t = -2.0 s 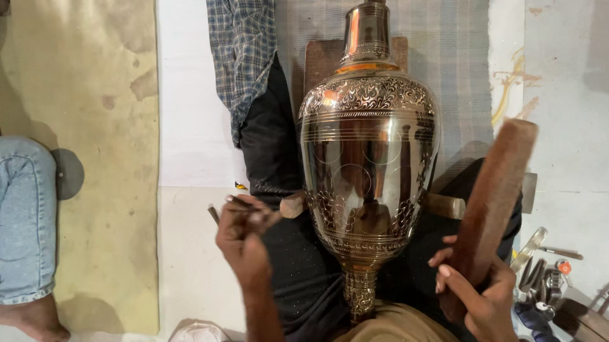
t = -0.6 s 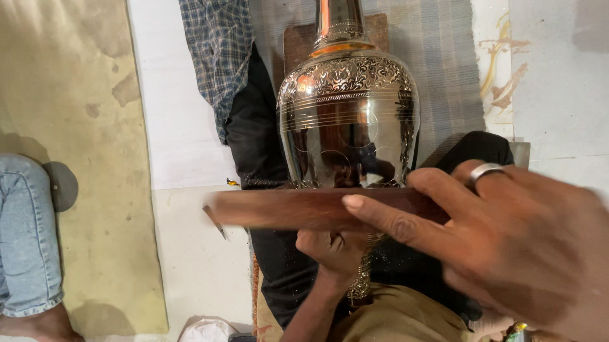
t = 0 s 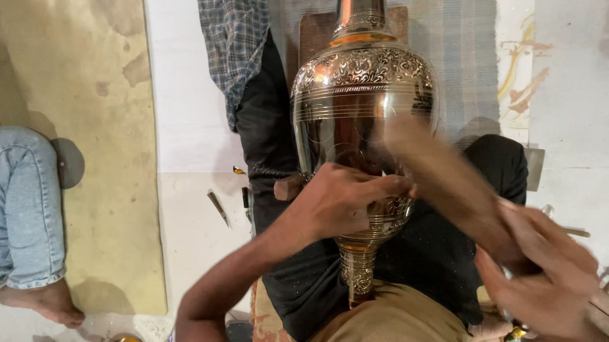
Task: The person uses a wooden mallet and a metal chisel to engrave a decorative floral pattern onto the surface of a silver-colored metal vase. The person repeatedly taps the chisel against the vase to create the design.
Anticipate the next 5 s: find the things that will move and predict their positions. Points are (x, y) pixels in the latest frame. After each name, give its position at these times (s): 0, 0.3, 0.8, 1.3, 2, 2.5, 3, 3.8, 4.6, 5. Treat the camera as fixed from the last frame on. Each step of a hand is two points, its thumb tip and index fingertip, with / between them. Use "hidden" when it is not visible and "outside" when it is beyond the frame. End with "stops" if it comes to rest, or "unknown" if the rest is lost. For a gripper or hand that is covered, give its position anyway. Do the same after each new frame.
flat wooden mallet: (459, 195) (469, 226) (459, 235) (483, 209) (365, 188) (478, 161) (453, 212) (489, 203) (464, 162) (414, 162)
thin metal chisel: (398, 190) (410, 206) (410, 209) (411, 205) (379, 192) (352, 181) (411, 184) (424, 193) (395, 180) (373, 183)
left hand: (370, 195)/(394, 190) (379, 190)/(423, 199) (389, 190)/(433, 208) (367, 192)/(422, 192) (346, 211)/(355, 203) (369, 181)/(369, 170) (371, 184)/(425, 175) (384, 180)/(443, 189) (369, 199)/(395, 173) (357, 205)/(379, 177)
right hand: (481, 250)/(502, 203) (457, 268)/(489, 247) (444, 276)/(467, 257) (458, 264)/(472, 236) (478, 222)/(401, 180) (440, 239)/(461, 201) (431, 262)/(453, 229) (461, 246)/(491, 219) (486, 230)/(497, 173) (479, 217)/(468, 149)

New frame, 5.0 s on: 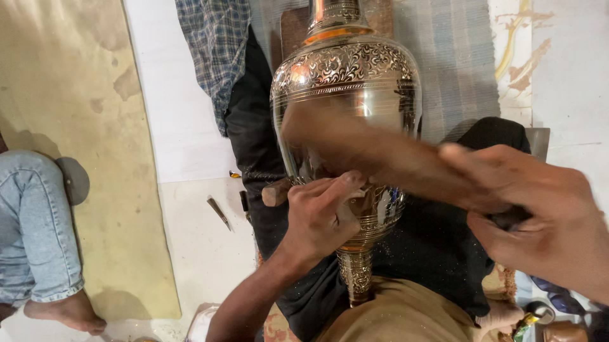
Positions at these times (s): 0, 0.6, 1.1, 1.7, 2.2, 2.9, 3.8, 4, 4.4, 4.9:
flat wooden mallet: (395, 160) (385, 164) (328, 183) (331, 200) (378, 190) (454, 227) (488, 210) (508, 185) (417, 178) (342, 190)
thin metal chisel: (356, 183) (329, 191) hidden hidden hidden (396, 212) (383, 196) (385, 196) (350, 192) hidden
left hand: (343, 206)/(361, 177) (332, 192)/(329, 177) (331, 199)/(324, 192) (334, 207)/(339, 201) (339, 211)/(352, 199) (357, 198)/(417, 203) (348, 193)/(395, 185) (345, 193)/(391, 182) (341, 206)/(352, 190) (322, 212)/(327, 201)
right hand: (466, 212)/(447, 143) (450, 218)/(422, 155) (430, 224)/(382, 169) (431, 230)/(356, 180) (464, 232)/(422, 177) (441, 256)/(463, 236) (462, 261)/(479, 211) (470, 255)/(481, 199) (479, 238)/(462, 177) (452, 215)/(370, 175)

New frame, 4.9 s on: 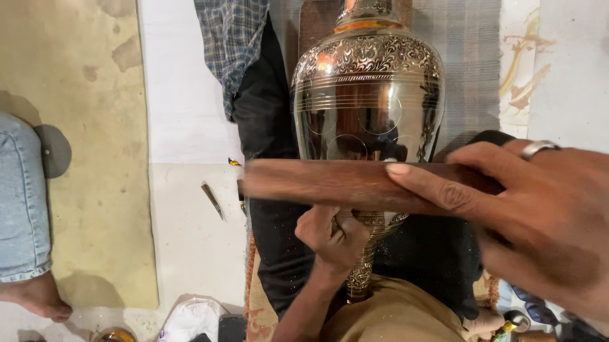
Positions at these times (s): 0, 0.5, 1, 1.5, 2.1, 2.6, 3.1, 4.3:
flat wooden mallet: (366, 185) (332, 203) (361, 182) (338, 205) (385, 184) (444, 196) (471, 234) (469, 226)
thin metal chisel: hidden hidden hidden hidden hidden (392, 203) (421, 226) (414, 208)
left hand: (340, 206)/(347, 195) (344, 203)/(341, 192) (347, 200)/(339, 185) (379, 197)/(375, 184) (364, 208)/(378, 190) (382, 214)/(407, 202) (386, 209)/(438, 220) (379, 194)/(420, 200)
right hand: (477, 219)/(401, 172) (457, 231)/(372, 191) (464, 231)/(414, 170) (454, 221)/(379, 191) (504, 231)/(445, 169) (493, 252)/(508, 194) (450, 275)/(480, 240) (446, 266)/(477, 244)

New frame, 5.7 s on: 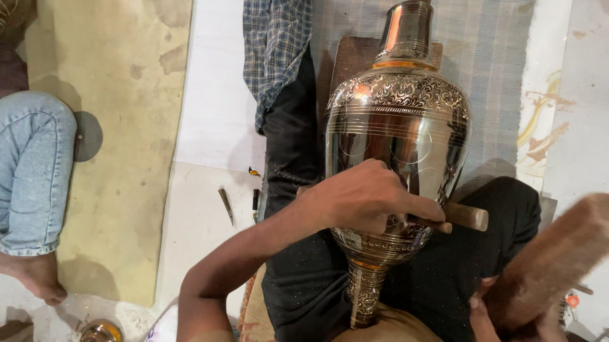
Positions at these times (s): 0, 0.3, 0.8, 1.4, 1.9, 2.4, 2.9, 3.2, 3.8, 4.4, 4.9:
flat wooden mallet: (547, 266) (475, 242) (458, 194) (384, 203) (369, 195) (371, 206) (402, 183) (461, 213) (510, 248) (473, 254) (503, 258)
thin metal chisel: (428, 224) (414, 213) (406, 208) hidden hidden hidden (374, 200) (416, 197) (436, 213) (441, 226) (442, 227)
left hand: (392, 209)/(447, 218) (388, 210)/(440, 211) (376, 214)/(398, 205) (369, 223)/(379, 209) (366, 223)/(363, 198) (370, 225)/(381, 215) (381, 206)/(380, 196) (401, 199)/(422, 189) (401, 212)/(451, 202) (418, 211)/(465, 226) (403, 204)/(458, 225)
right hand: (507, 282)/(508, 266) (491, 296)/(500, 269) (501, 255)/(481, 187) (497, 250)/(420, 186) (491, 239)/(412, 180) (484, 249)/(393, 184) (486, 248)/(452, 180) (442, 274)/(474, 230) (488, 303)/(516, 258) (451, 287)/(485, 271) (477, 300)/(505, 271)

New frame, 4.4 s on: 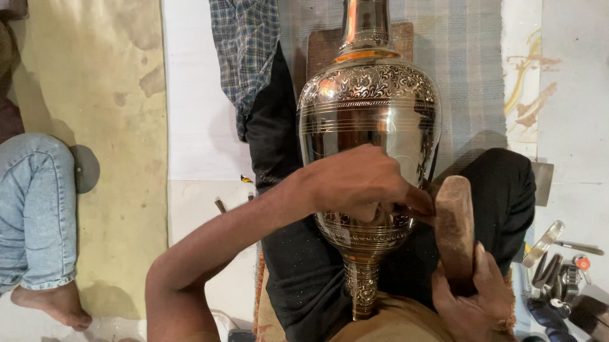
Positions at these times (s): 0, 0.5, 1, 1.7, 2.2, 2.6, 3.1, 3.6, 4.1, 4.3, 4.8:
flat wooden mallet: (457, 234) (487, 234) (451, 173) (410, 173) (413, 197) (408, 198) (471, 237) (458, 238) (486, 258) (495, 247) (467, 201)
thin metal chisel: (411, 213) (413, 214) (383, 191) (376, 187) (375, 188) (374, 188) (373, 189) (418, 206) (416, 219) (416, 218) (403, 197)
left hand: (388, 201)/(434, 209) (374, 196)/(428, 209) (360, 203)/(376, 183) (365, 203)/(377, 176) (356, 208)/(381, 188) (364, 217)/(389, 200) (381, 198)/(396, 185) (373, 203)/(435, 196) (380, 201)/(430, 217) (379, 204)/(431, 215) (370, 204)/(407, 190)
right hand: (440, 270)/(471, 250) (468, 280)/(490, 247) (485, 239)/(490, 166) (434, 238)/(451, 185) (482, 253)/(472, 191) (473, 258)/(462, 204) (451, 300)/(472, 237) (445, 291)/(472, 251) (451, 296)/(468, 274) (462, 276)/(484, 259) (505, 267)/(522, 212)

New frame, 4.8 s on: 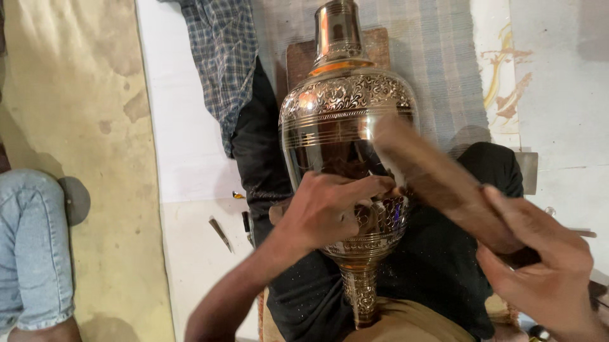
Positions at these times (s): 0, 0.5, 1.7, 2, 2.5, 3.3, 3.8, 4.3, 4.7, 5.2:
flat wooden mallet: (449, 190) (374, 183) (467, 205) (487, 178) (346, 185) (315, 200) (385, 199) (446, 233) (474, 242) (419, 201)
thin metal chisel: (385, 194) hidden (383, 200) (384, 197) hidden hidden hidden (380, 216) (338, 194) (359, 202)
left hand: (355, 204)/(388, 187) (336, 206)/(344, 188) (347, 205)/(395, 188) (348, 201)/(388, 183) (327, 204)/(342, 193) (324, 219)/(320, 198) (338, 212)/(352, 205) (359, 222)/(395, 216) (344, 200)/(349, 187) (333, 205)/(361, 191)
right hand: (492, 250)/(500, 195) (472, 215)/(404, 160) (476, 259)/(494, 217) (474, 233)/(496, 191) (443, 221)/(387, 165) (447, 216)/(349, 174) (470, 239)/(434, 184) (468, 285)/(489, 256) (447, 283)/(468, 254) (441, 254)/(456, 209)

